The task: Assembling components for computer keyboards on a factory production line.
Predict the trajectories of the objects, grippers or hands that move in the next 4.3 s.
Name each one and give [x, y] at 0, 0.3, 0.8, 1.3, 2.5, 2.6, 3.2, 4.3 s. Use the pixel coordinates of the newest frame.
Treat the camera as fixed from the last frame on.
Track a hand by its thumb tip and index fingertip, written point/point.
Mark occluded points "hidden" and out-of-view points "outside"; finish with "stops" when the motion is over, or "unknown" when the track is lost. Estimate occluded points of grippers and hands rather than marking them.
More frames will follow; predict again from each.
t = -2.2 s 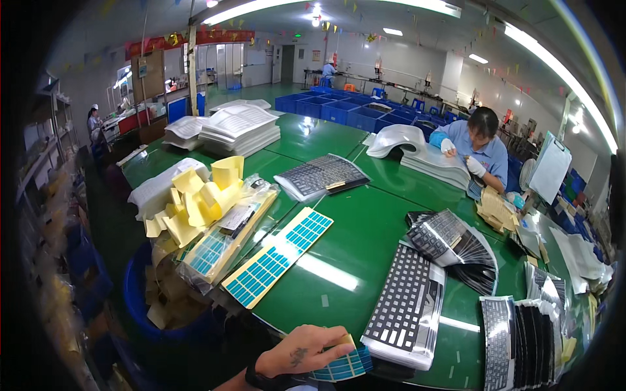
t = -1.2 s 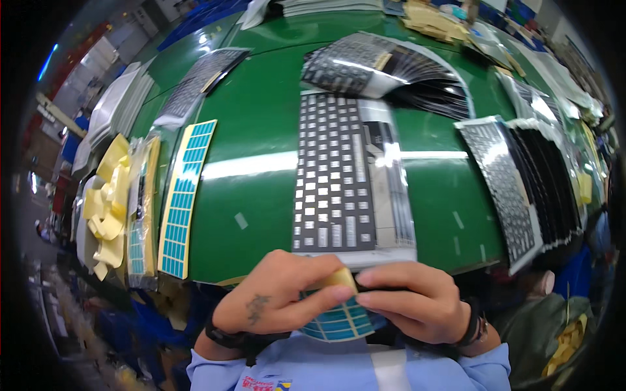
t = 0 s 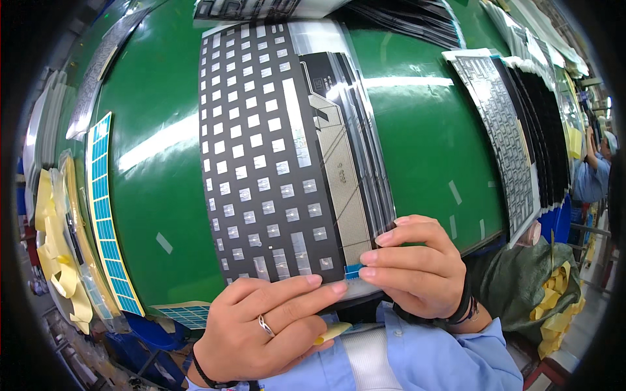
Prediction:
yellow backing sheet of blue stickers: [331, 332] [334, 332] [328, 328] [267, 380] [332, 333] [332, 332] [335, 326] [269, 313]
black keyboard membrane sheet: [269, 152] [269, 152] [269, 152] outside [254, 3] [254, 3] [254, 3] hidden
left hand: [328, 333]/[302, 333] [333, 336]/[304, 332] [328, 328]/[305, 323] [274, 388]/[257, 364] [331, 334]/[306, 330] [329, 329]/[306, 329] [336, 330]/[308, 327] [265, 294]/[253, 288]
right hand: [374, 276]/[365, 268] [375, 278]/[365, 268] [392, 268]/[389, 250] outside [378, 277]/[369, 269] [377, 277]/[369, 270] [398, 273]/[389, 261] [328, 325]/[302, 313]

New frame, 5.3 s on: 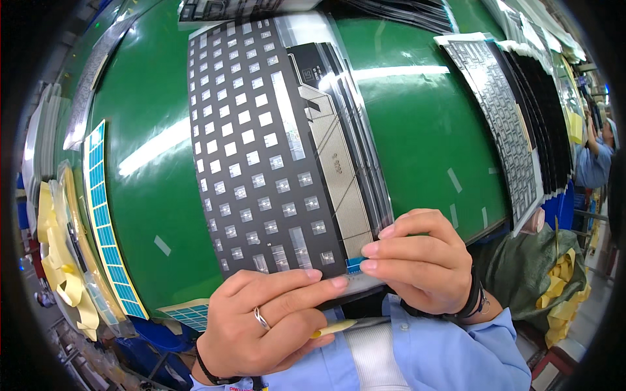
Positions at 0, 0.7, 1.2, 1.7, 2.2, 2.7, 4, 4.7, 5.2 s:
yellow backing sheet of blue stickers: [335, 327] [334, 320] outside [264, 306] [301, 321] [340, 327] [338, 332] [225, 299] [257, 328]
black keyboard membrane sheet: [259, 145] [259, 145] [241, 171] outside outside outside outside hidden hidden
black keyboard membrane sheet: hidden hidden hidden [259, 145] [259, 145] [259, 145] [267, 142] outside outside
small blue sticker: [356, 264] [362, 260] [341, 239] hidden hidden hidden hidden hidden hidden
small blue sticker: hidden hidden hidden hidden [336, 361] [357, 263] [364, 258] hidden hidden
left hand: [336, 332]/[305, 325] [327, 322]/[304, 319] outside/[278, 389] [247, 289]/[238, 284] [293, 302]/[277, 295] [340, 329]/[311, 324] [327, 332]/[306, 327] [194, 284]/[174, 242] [229, 304]/[202, 279]
right hand: [377, 272]/[368, 262] [419, 249]/[403, 249] [368, 255]/[355, 209] [308, 237]/[279, 192] [385, 360]/[360, 357] [384, 269]/[372, 260] [384, 253]/[379, 235] [267, 318]/[244, 241] [295, 298]/[276, 279]

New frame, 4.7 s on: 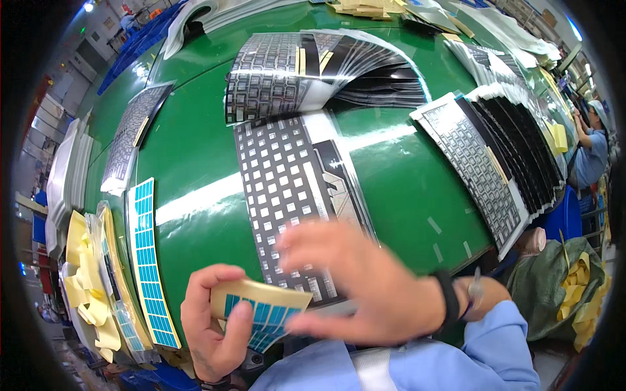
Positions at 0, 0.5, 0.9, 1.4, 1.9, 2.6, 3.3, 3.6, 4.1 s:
yellow backing sheet of blue stickers: [266, 311] [289, 326] [288, 327] [318, 365] [330, 359] [354, 339] [354, 334] [344, 347] [301, 339]
black keyboard membrane sheet: [286, 195] [286, 195] [286, 195] [286, 195] [286, 195] [286, 195] [286, 195] [300, 210] [267, 112]
left hand: [244, 300]/[232, 272] [272, 308]/[255, 291] [273, 327]/[257, 311] [325, 364]/[321, 342] [334, 366]/[312, 353] [353, 342]/[332, 341] [353, 337]/[331, 337] [339, 349]/[319, 344] [284, 324]/[279, 328]
right hand: [297, 318]/[287, 261] [315, 305]/[303, 291] [305, 332]/[321, 320] [350, 351]/[333, 353] [389, 301]/[381, 292] [382, 296]/[373, 289] [391, 288]/[390, 259] [384, 286]/[378, 270] [340, 65]/[341, 39]

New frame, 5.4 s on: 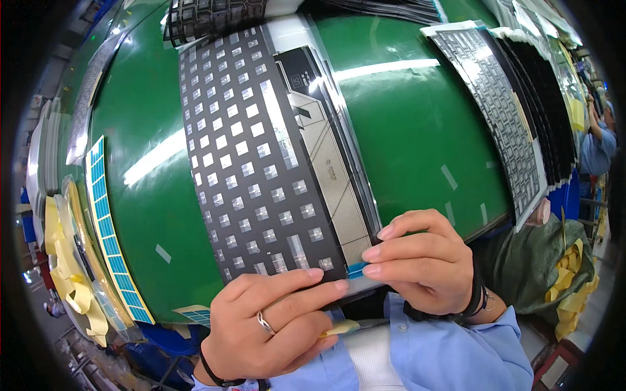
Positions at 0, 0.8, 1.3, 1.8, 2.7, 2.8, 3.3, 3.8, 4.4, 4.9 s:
yellow backing sheet of blue stickers: [340, 327] [342, 324] [325, 346] [265, 320] [336, 347] [342, 334] [341, 328] [342, 324] [298, 369] [302, 366]
black keyboard membrane sheet: [254, 152] [254, 152] [260, 153] [217, 10] [217, 10] [217, 10] [217, 10] [217, 10] [217, 10] hidden
black keyboard membrane sheet: hidden hidden hidden [252, 154] [252, 154] [252, 154] [252, 154] [252, 154] [252, 154] outside
left hand: [339, 331]/[307, 327] [333, 324]/[313, 326] [321, 350]/[298, 342] [241, 312]/[239, 301] [337, 341]/[312, 335] [345, 338]/[315, 330] [338, 334]/[310, 331] [338, 327]/[314, 326] [302, 376]/[279, 359] [291, 366]/[285, 353]
right hand: [380, 273]/[370, 268] [381, 269]/[368, 254] [381, 266]/[371, 251] [288, 5]/outside [387, 270]/[380, 260] [385, 270]/[377, 260] [385, 272]/[376, 263] [398, 267]/[384, 256] [375, 268]/[369, 247] unknown

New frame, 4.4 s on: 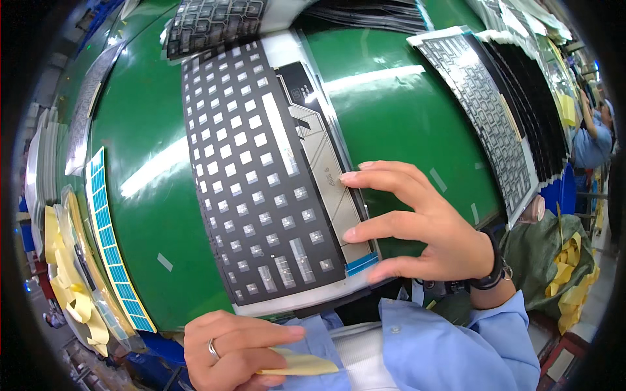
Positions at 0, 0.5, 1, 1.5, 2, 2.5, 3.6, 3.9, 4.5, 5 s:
yellow backing sheet of blue stickers: [301, 365] [305, 364] [277, 331] [336, 341] [337, 325] [345, 323] [296, 386] [268, 327] [279, 344] [334, 336]
black keyboard membrane sheet: [254, 164] outside [219, 27] [219, 27] [219, 27] [219, 27] [219, 27] hidden hidden hidden
black keyboard membrane sheet: hidden [257, 159] [257, 159] [257, 159] [257, 159] [257, 159] [246, 183] outside [220, 28] [220, 28]
small blue sticker: hidden hidden hidden [363, 266] [352, 266] [351, 263] [333, 165] hidden hidden hidden
left hand: [306, 371]/[283, 357] [295, 363]/[288, 351] [256, 303]/[255, 299] [341, 339]/[314, 333] [340, 329]/[306, 328] [346, 326]/[318, 328] [286, 388]/[269, 373] [234, 307]/[233, 306] [257, 312]/[256, 309] [330, 335]/[306, 329]
right hand: [372, 267]/[367, 247] outside [343, 344]/[318, 329] [384, 270]/[372, 262] [376, 270]/[364, 262] [378, 275]/[366, 262] [368, 186]/[338, 135] outside [362, 362]/[331, 356] [379, 270]/[373, 261]

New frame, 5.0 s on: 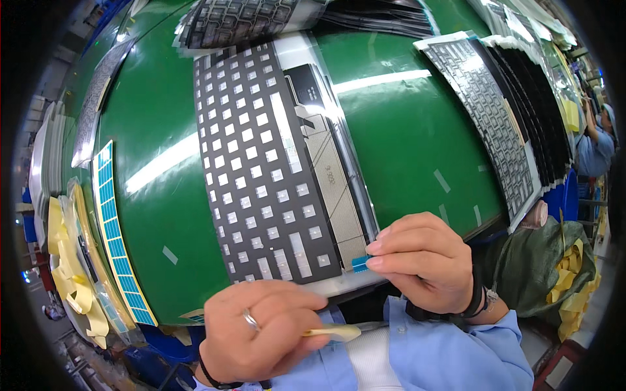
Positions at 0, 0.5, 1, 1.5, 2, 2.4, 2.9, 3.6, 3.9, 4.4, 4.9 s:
yellow backing sheet of blue stickers: [335, 332] [336, 325] [337, 321] [292, 371] [234, 303] [249, 297] [253, 309] [296, 330] [336, 344] [337, 325] [345, 319]
black keyboard membrane sheet: [262, 161] [262, 161] [262, 161] [262, 177] [242, 2] [236, 5] stops
small blue sticker: [361, 263] [350, 268] [358, 263] [347, 243] hidden hidden hidden hidden hidden hidden hidden
small blue sticker: hidden hidden hidden hidden hidden hidden hidden [363, 287] [357, 264] [353, 267] [358, 260]
left hand: [330, 331]/[308, 325] [337, 329]/[308, 327] [326, 321]/[307, 320] outside/[281, 385] [187, 265]/[196, 251] [229, 281]/[214, 245] [234, 291]/[216, 275] [303, 333]/[279, 311] [335, 352]/[311, 338] [341, 333]/[308, 326] [348, 326]/[317, 322]
right hand: [380, 270]/[374, 260] [373, 274]/[364, 266] [392, 266]/[378, 251] [368, 255]/[354, 222] [285, 15]/outside [274, 287]/[253, 239] [281, 328]/[274, 287] [388, 293]/[375, 292] [381, 268]/[373, 259] [379, 272]/[367, 264] [385, 271]/[371, 262]

